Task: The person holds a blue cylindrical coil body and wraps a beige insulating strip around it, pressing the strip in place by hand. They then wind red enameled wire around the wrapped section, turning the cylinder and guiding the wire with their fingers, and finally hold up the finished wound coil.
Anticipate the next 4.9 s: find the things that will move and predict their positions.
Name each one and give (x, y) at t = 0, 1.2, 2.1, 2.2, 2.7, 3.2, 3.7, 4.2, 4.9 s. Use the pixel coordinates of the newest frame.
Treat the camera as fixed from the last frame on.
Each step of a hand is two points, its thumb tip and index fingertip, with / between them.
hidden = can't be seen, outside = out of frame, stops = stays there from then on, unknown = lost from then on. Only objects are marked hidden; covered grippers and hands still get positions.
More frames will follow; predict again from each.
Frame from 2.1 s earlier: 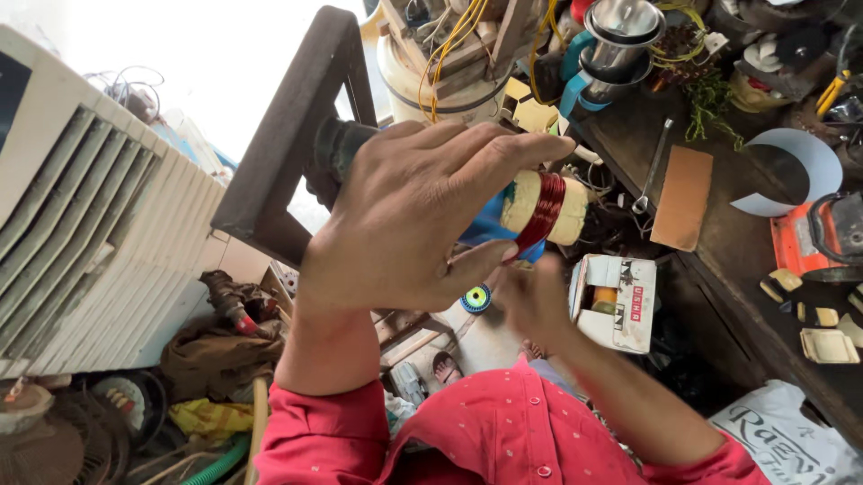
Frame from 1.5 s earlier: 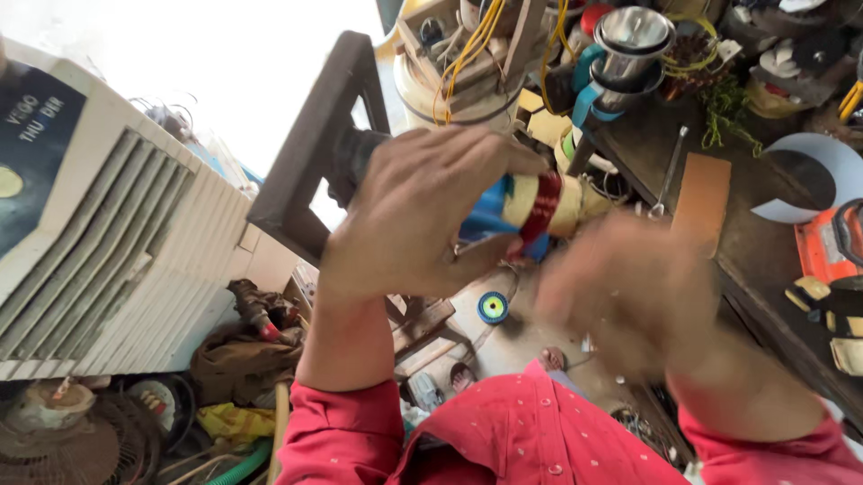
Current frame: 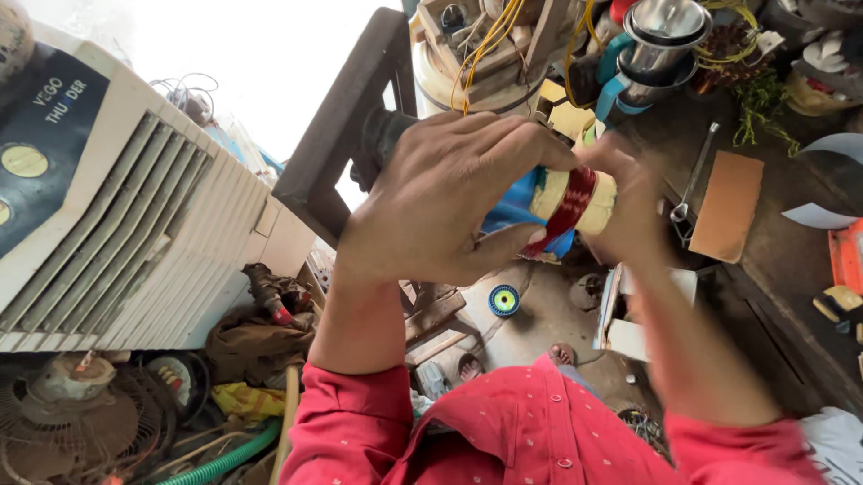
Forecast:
winding jig with blue pipes and dark frame: (445, 182) (448, 183) (446, 182) (440, 183) (429, 179) (424, 173) (432, 165) (438, 162) (440, 169)
red enameled wire coil: (569, 206) (565, 209) (584, 194) (582, 189) (574, 185) (553, 189) (566, 190) (570, 187) (577, 197)
left hand: (526, 235)/(553, 160) (523, 240)/(560, 159) (527, 233)/(561, 134) (522, 234)/(559, 133) (525, 227)/(548, 120) (522, 223)/(549, 115) (515, 220)/(554, 118) (539, 213)/(563, 109) (519, 226)/(564, 123)
right hand: (561, 197)/(567, 177) (588, 197)/(585, 207) (583, 207)/(588, 198) (564, 198)/(580, 174) (544, 203)/(552, 185) (526, 236)/(530, 206) (526, 266)/(530, 241) (518, 268)/(517, 270) (610, 165)/(611, 165)

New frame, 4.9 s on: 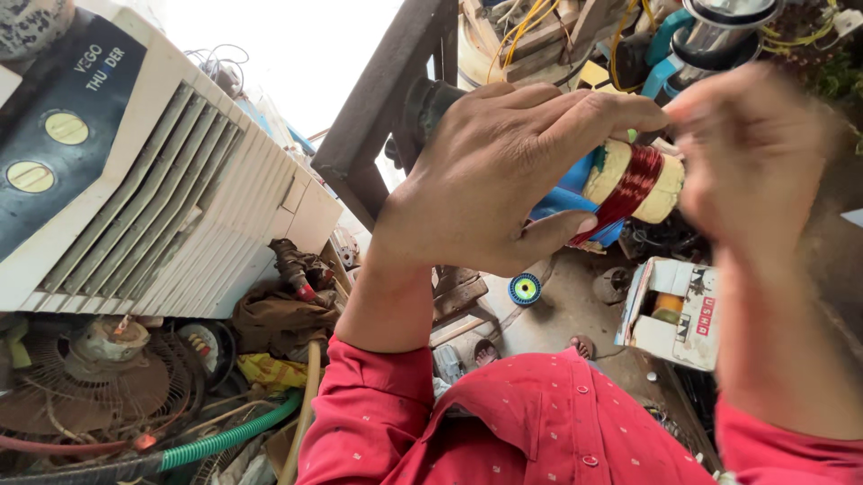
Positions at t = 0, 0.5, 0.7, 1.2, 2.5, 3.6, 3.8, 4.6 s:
winding jig with blue pipes and dark frame: (492, 155) (496, 154) (489, 150) (493, 144) (481, 147) (491, 146) (501, 150) (518, 143)
left hand: (571, 220)/(642, 110) (584, 221)/(650, 113) (588, 213)/(645, 106) (583, 214)/(645, 100) (565, 210)/(632, 95) (580, 212)/(638, 99) (581, 218)/(652, 103) (609, 232)/(687, 102)
right hand: (670, 157)/(670, 156) (628, 170)/(642, 155) (560, 276)/(558, 276) (578, 295)/(594, 301) (576, 225)/(584, 192) (607, 291)/(608, 293) (625, 168)/(645, 158) (665, 289)/(665, 292)

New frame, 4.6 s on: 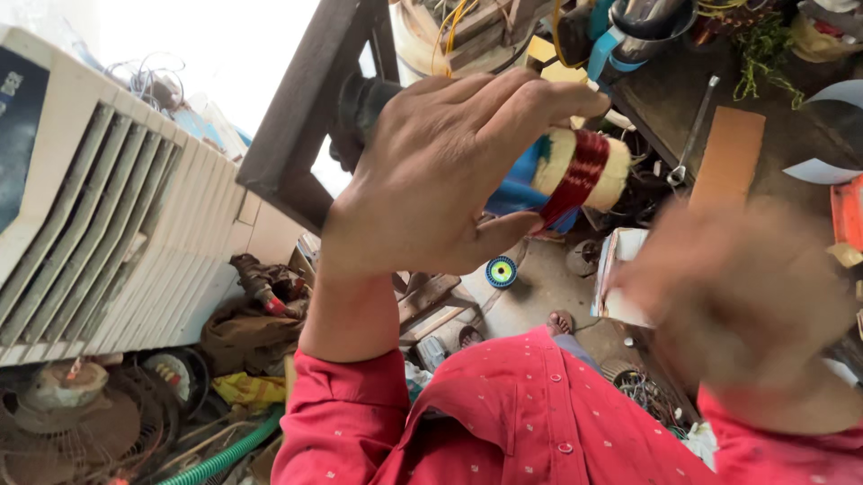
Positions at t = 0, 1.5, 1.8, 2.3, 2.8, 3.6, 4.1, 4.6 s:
winding jig with blue pipes and dark frame: (434, 148) (409, 128) (413, 132) (404, 130) (403, 134) (383, 150) (373, 110) (354, 72)
red enameled wire coil: (577, 176) (550, 157) (547, 150) (539, 153) (536, 162) (532, 160) (525, 101) (479, 74)
left hand: (540, 228)/(590, 94) (518, 206)/(556, 66) (541, 177)/(541, 57) (523, 173)/(518, 54) (505, 172)/(515, 47) (477, 182)/(502, 49) (522, 130)/(518, 51) (476, 19)/(461, 8)
right hand: (607, 276)/(609, 277) (556, 274)/(557, 275) (517, 205)/(536, 170) (525, 187)/(521, 150) (532, 158)/(544, 121) (514, 308)/(517, 309) (521, 124)/(522, 106) (479, 135)/(534, 110)

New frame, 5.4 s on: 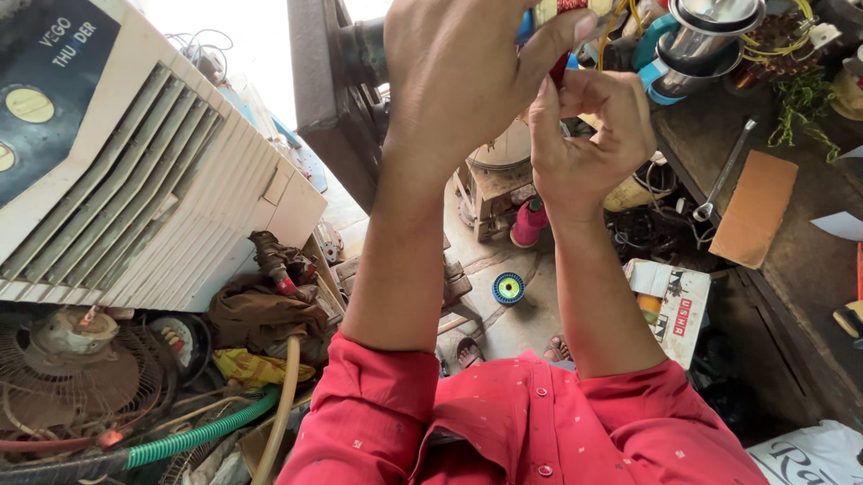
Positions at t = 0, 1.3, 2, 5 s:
winding jig with blue pipes and dark frame: hidden (447, 69) (478, 69) (479, 110)
red enameled wire coil: (565, 38) (579, 47) (608, 46) (599, 107)
right hand: (545, 81)/(564, 87) (528, 170)/(620, 117) (508, 132)/(628, 73) outside

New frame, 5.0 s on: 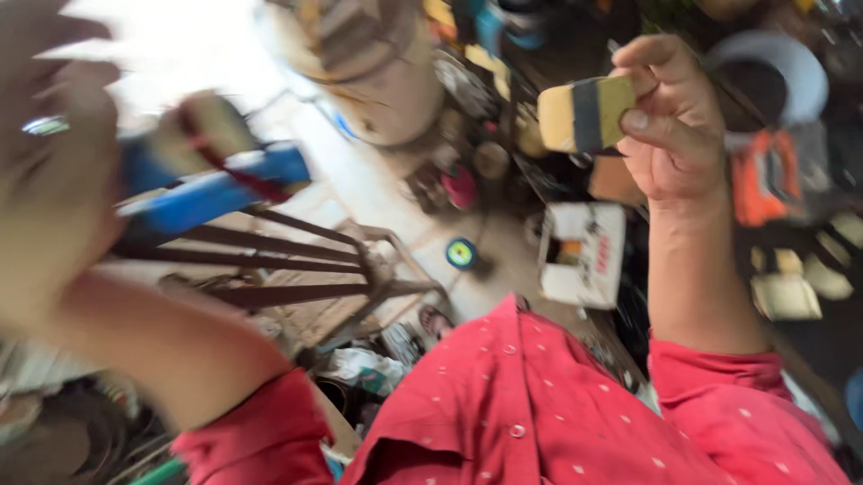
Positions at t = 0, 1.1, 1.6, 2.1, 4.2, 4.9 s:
yellowish rounded wooden block: (587, 115) outside outside outside hidden outside
black tape strip: (587, 115) outside (33, 44) outside hidden hidden
pale beige flat spacer piece: hidden hidden hidden hidden (557, 85) outside
left hand: (117, 73)/(120, 37) outside/(9, 16) outside (17, 35)/outside (28, 74)/(3, 63) (78, 2)/outside
right hand: (611, 116)/(609, 63) outside (90, 87)/(78, 81) (31, 35)/outside (578, 148)/(611, 113) (162, 8)/(112, 13)

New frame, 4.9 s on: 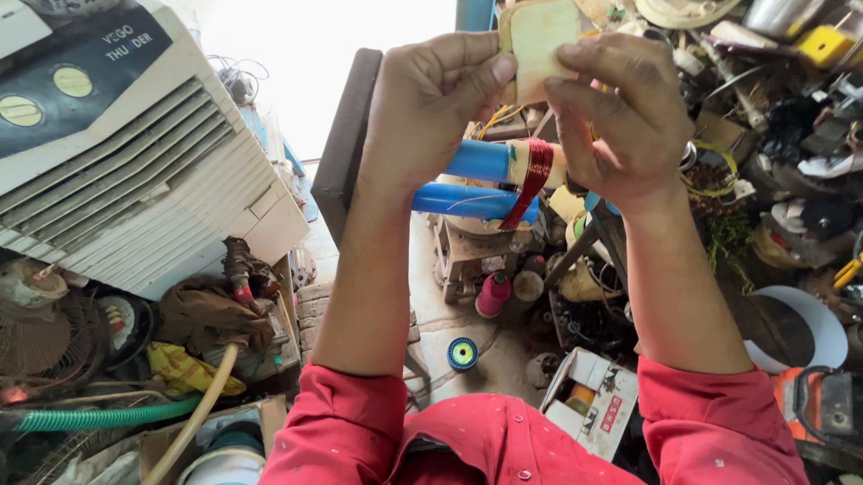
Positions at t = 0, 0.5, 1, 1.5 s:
yellowish rounded wooden block: (510, 51) (516, 46) (511, 56) (480, 78)
pale beige flat spacer piece: (545, 48) (515, 38) (512, 73) (478, 95)
left hand: (508, 61)/(520, 40) (488, 71)/(493, 44) (490, 98)/(492, 71) (465, 110)/(463, 90)
right hand: (554, 87)/(549, 79) (565, 63)/(598, 44) (524, 90)/(521, 65) (609, 213)/(614, 171)

